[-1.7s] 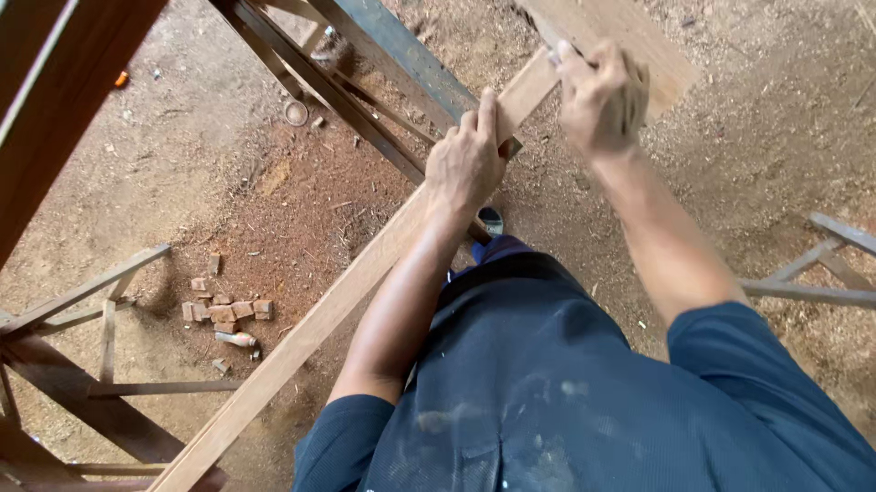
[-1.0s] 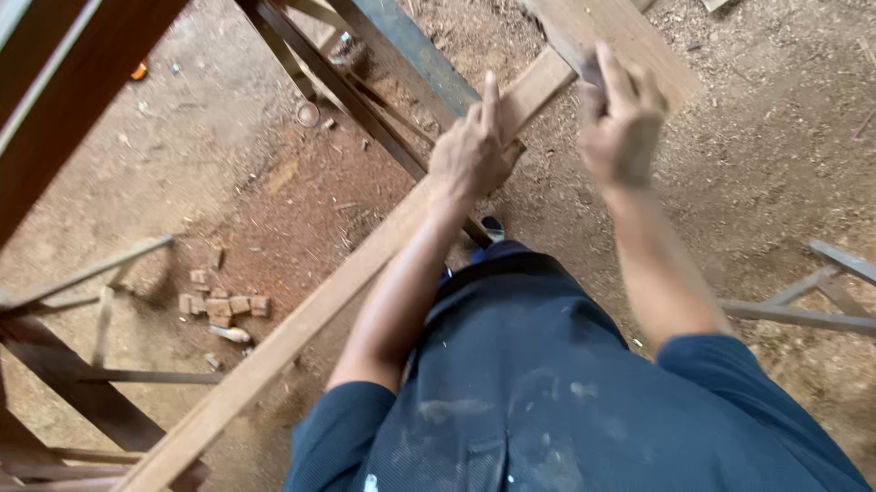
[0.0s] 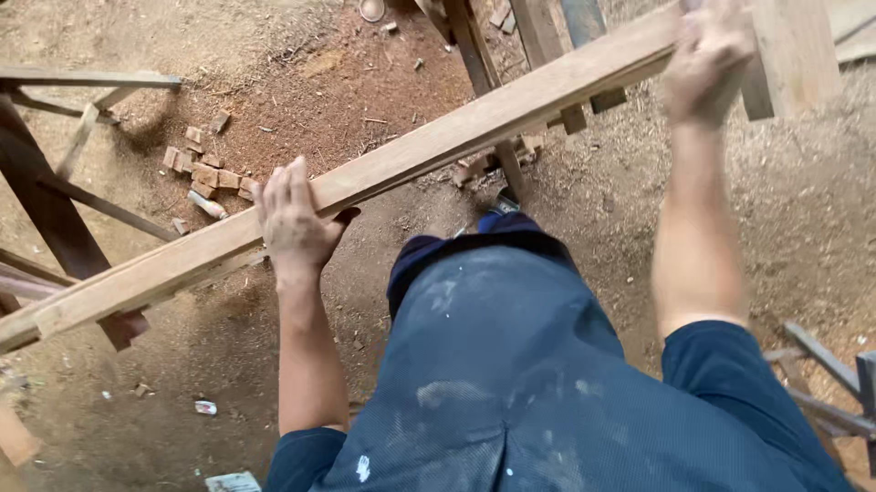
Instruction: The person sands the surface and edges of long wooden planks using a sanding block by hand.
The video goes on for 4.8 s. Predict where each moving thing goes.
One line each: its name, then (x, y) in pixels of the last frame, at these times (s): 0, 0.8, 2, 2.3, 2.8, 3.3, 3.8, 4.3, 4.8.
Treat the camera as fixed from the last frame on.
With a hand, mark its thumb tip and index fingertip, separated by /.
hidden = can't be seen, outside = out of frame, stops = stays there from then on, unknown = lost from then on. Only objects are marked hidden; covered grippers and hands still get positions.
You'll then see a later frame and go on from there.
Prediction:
long pale reddish wooden plank: (376, 172) (344, 168) (353, 176) (363, 176) (406, 183) (387, 176) (365, 184) (335, 191) (315, 203)
dark sandpaper sanding block: (698, 7) (350, 151) (450, 86) (435, 90) (438, 139) (425, 142) (423, 145) (315, 195) (436, 146)
left hand: (362, 205)/(299, 150) (344, 187)/(292, 175) (346, 189)/(301, 182) (346, 198)/(302, 187) (347, 231)/(302, 209) (316, 226)/(293, 221) (308, 213)/(298, 192) (328, 223)/(271, 155) (338, 239)/(280, 167)
right hand: outside (391, 150)/(377, 142) (432, 87)/(439, 106) (421, 85)/(443, 107) (420, 131)/(438, 138) (410, 158)/(422, 135) (421, 162)/(427, 139) (315, 241)/(313, 179) (392, 220)/(427, 156)

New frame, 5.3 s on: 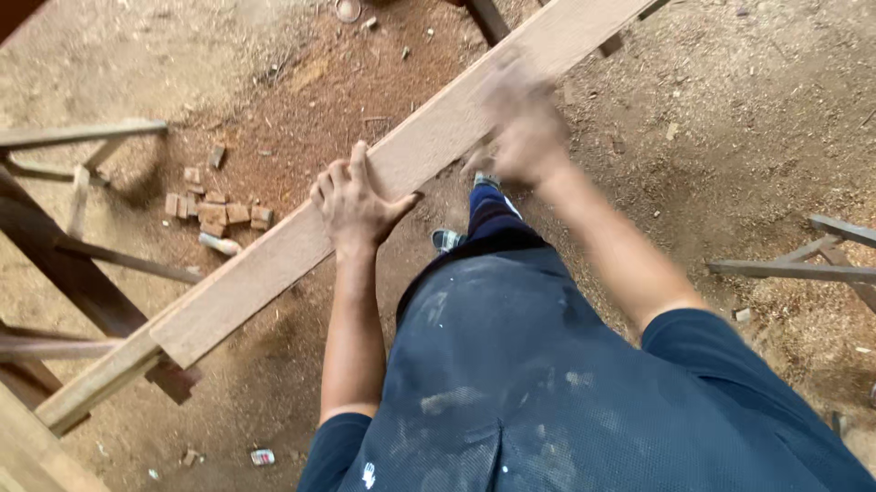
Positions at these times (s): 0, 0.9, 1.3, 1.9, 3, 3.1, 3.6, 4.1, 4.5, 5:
long pale reddish wooden plank: (401, 161) (491, 128) (502, 122) (501, 121) (498, 136) (496, 133) (505, 133) (501, 137) (485, 142) (462, 154)
dark sandpaper sanding block: (504, 85) outside outside outside outside outside outside outside (600, 39) (567, 66)
left hand: (417, 202)/(354, 143) (592, 110)/(569, 18) (601, 102)/(578, 11) (620, 97)/(583, 17) (611, 110)/(586, 27) (611, 109)/(588, 25) (617, 110)/(590, 27) (612, 114)/(588, 32) (635, 87)/(618, 31) (598, 91)/(566, 62)
right hand: (475, 160)/(490, 76) outside outside (678, 33)/outside outside outside outside outside (641, 37)/(624, 13) outside

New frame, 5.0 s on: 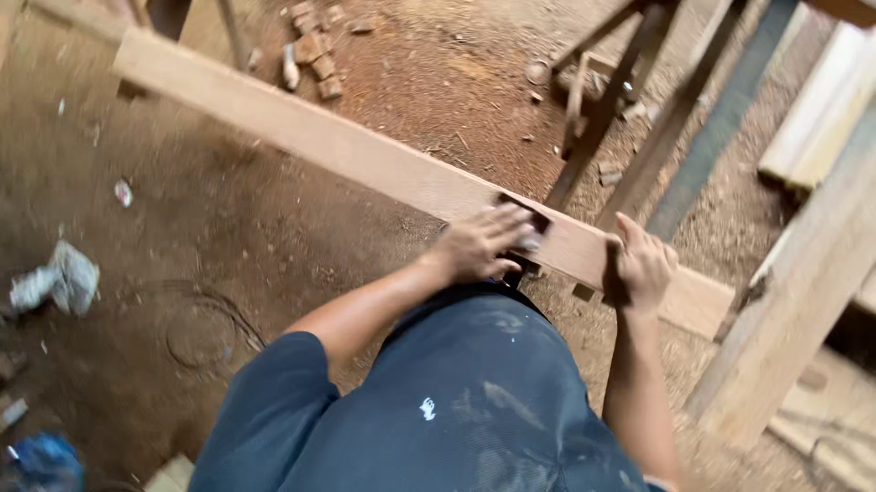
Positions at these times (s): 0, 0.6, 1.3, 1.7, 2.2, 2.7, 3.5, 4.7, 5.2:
long pale reddish wooden plank: (411, 178) (510, 209) (499, 197) (508, 189) (502, 187) (487, 159) (477, 144) (481, 150) (489, 154)
dark sandpaper sanding block: (521, 223) (426, 178) (325, 142) (254, 114) (257, 100) (293, 79) (280, 73) (249, 41) (343, 79)
left hand: (515, 261)/(525, 220) (471, 210)/(440, 168) (405, 181)/(348, 133) (336, 134)/(274, 96) (335, 143)/(269, 89) (378, 131)/(309, 82) (369, 118)/(290, 77) (362, 98)/(300, 61) (411, 127)/(359, 77)
right hand: (613, 232)/(618, 215) (568, 213)/(587, 182) (471, 234)/(501, 160) (476, 222)/(502, 146) (440, 218)/(471, 134) (424, 178)/(428, 104) (431, 168)/(430, 100) (436, 173)/(432, 108) (439, 171)/(438, 107)

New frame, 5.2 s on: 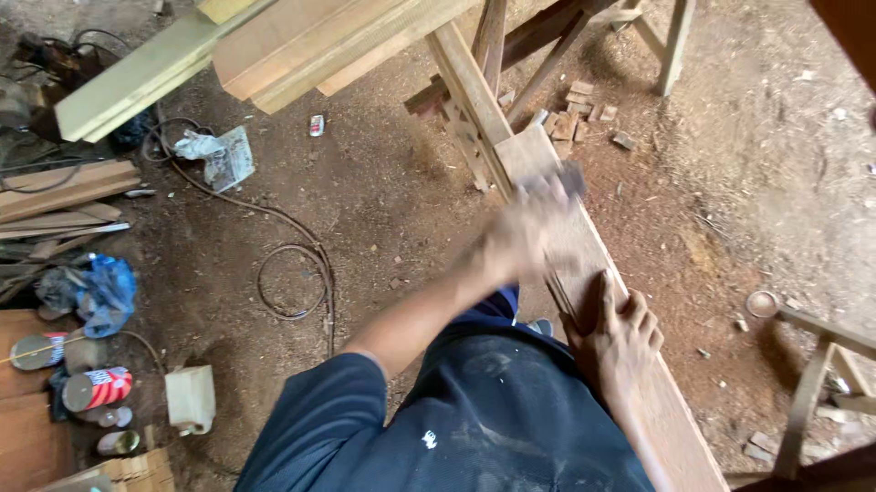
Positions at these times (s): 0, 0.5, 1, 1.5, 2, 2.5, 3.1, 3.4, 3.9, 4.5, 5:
long pale reddish wooden plank: (624, 348) (638, 360) (640, 364) (638, 366) (633, 365) (641, 367) (637, 364) (642, 361) (637, 361) (640, 359) (645, 362)
dark sandpaper sanding block: (553, 189) (570, 231) (570, 220) (563, 218) (527, 165) (537, 180) (547, 202) (559, 226) (546, 177) (538, 169) (550, 175)
left hand: (577, 273)/(565, 195) (588, 294)/(569, 224) (588, 279)/(567, 205) (572, 293)/(553, 219) (565, 241)/(537, 176) (577, 262)/(545, 190) (577, 270)/(547, 199) (580, 296)/(558, 227) (569, 249)/(559, 192) (577, 214)/(561, 167) (566, 193)/(567, 195)
right hand: (563, 318)/(610, 272) (567, 318)/(612, 271) (565, 316)/(611, 272) (562, 319)/(620, 273) (565, 323)/(625, 277) (566, 320)/(628, 277) (567, 321)/(626, 276) (565, 315)/(623, 273) (566, 317)/(641, 277) (568, 315)/(635, 275) (570, 316)/(633, 273)

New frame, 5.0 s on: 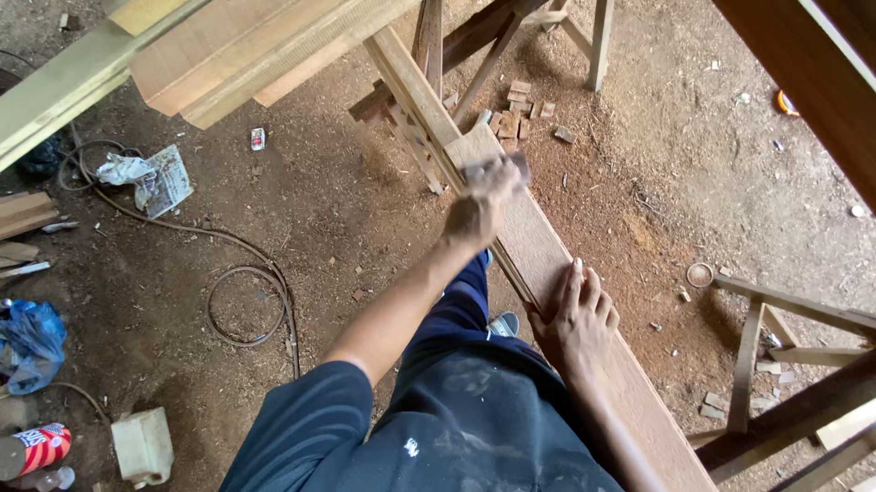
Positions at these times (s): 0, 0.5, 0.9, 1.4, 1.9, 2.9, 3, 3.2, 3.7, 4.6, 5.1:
long pale reddish wooden plank: (600, 348) (604, 350) (604, 344) (602, 344) (610, 354) (564, 362) (564, 359) (562, 366) (561, 369) (566, 367) (524, 357)
dark sandpaper sanding block: (498, 172) (526, 222) (531, 223) (554, 261) (520, 202) (503, 234) (492, 216) (513, 241) (503, 240) (519, 263) (484, 263)
left hand: (514, 189)/(516, 191) (536, 223)/(531, 228) (531, 207)/(530, 211) (541, 244)/(544, 242) (528, 206)/(535, 206) (490, 159)/(498, 130) (482, 156)/(492, 134) (486, 163)/(488, 141) (445, 245)/(483, 167) (438, 235)/(474, 159) (424, 256)/(489, 196)
right hand: (527, 309)/(583, 263) (529, 306)/(584, 261) (532, 305)/(587, 259) (529, 295)/(591, 256) (526, 291)/(585, 246) (452, 216)/(502, 193) (437, 202)/(488, 173) (452, 234)/(516, 213) (433, 221)/(508, 196) (465, 244)/(529, 228) (432, 245)/(490, 232)

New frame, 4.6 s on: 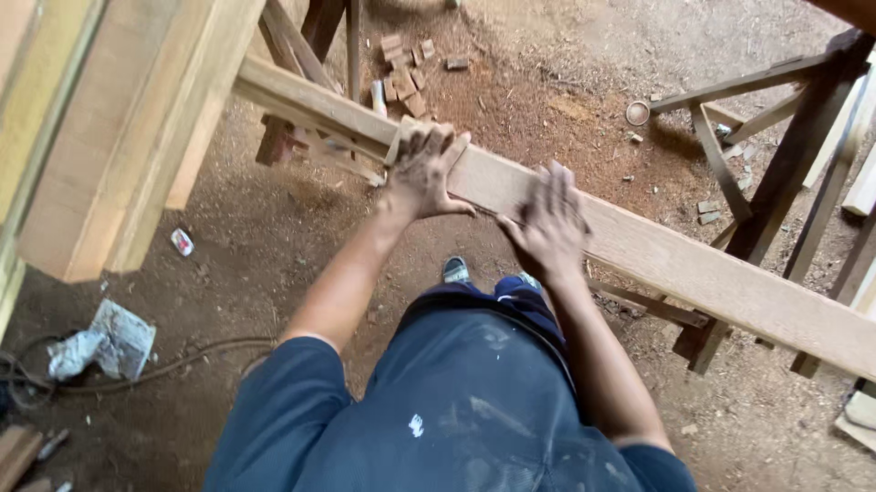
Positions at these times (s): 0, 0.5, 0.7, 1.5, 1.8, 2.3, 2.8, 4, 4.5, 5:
long pale reddish wooden plank: (650, 254) (608, 269) (621, 266) (622, 271) (631, 275) (643, 293) (583, 278) (569, 275) (547, 244) (550, 247)
dark sandpaper sanding block: (556, 200) (514, 219) (673, 281) (645, 250) (605, 237) (673, 274) (643, 286) (732, 348) (750, 318) (758, 329)
left hand: (469, 222)/(456, 139) (469, 247)/(490, 162) (465, 238)/(492, 154) (458, 244)/(480, 147) (499, 254)/(533, 163) (558, 298)/(593, 217) (573, 310)/(622, 245) (590, 326)/(613, 257) (603, 319)/(646, 256) (633, 331)/(655, 262)
right hand: (498, 215)/(545, 166) (462, 234)/(501, 191) (633, 252)/(714, 256) (593, 226)/(642, 211) (562, 253)/(606, 229) (610, 279)/(685, 263) (592, 299)/(645, 267) (672, 320)/(717, 306) (693, 308)/(740, 294) (698, 328)/(740, 301)

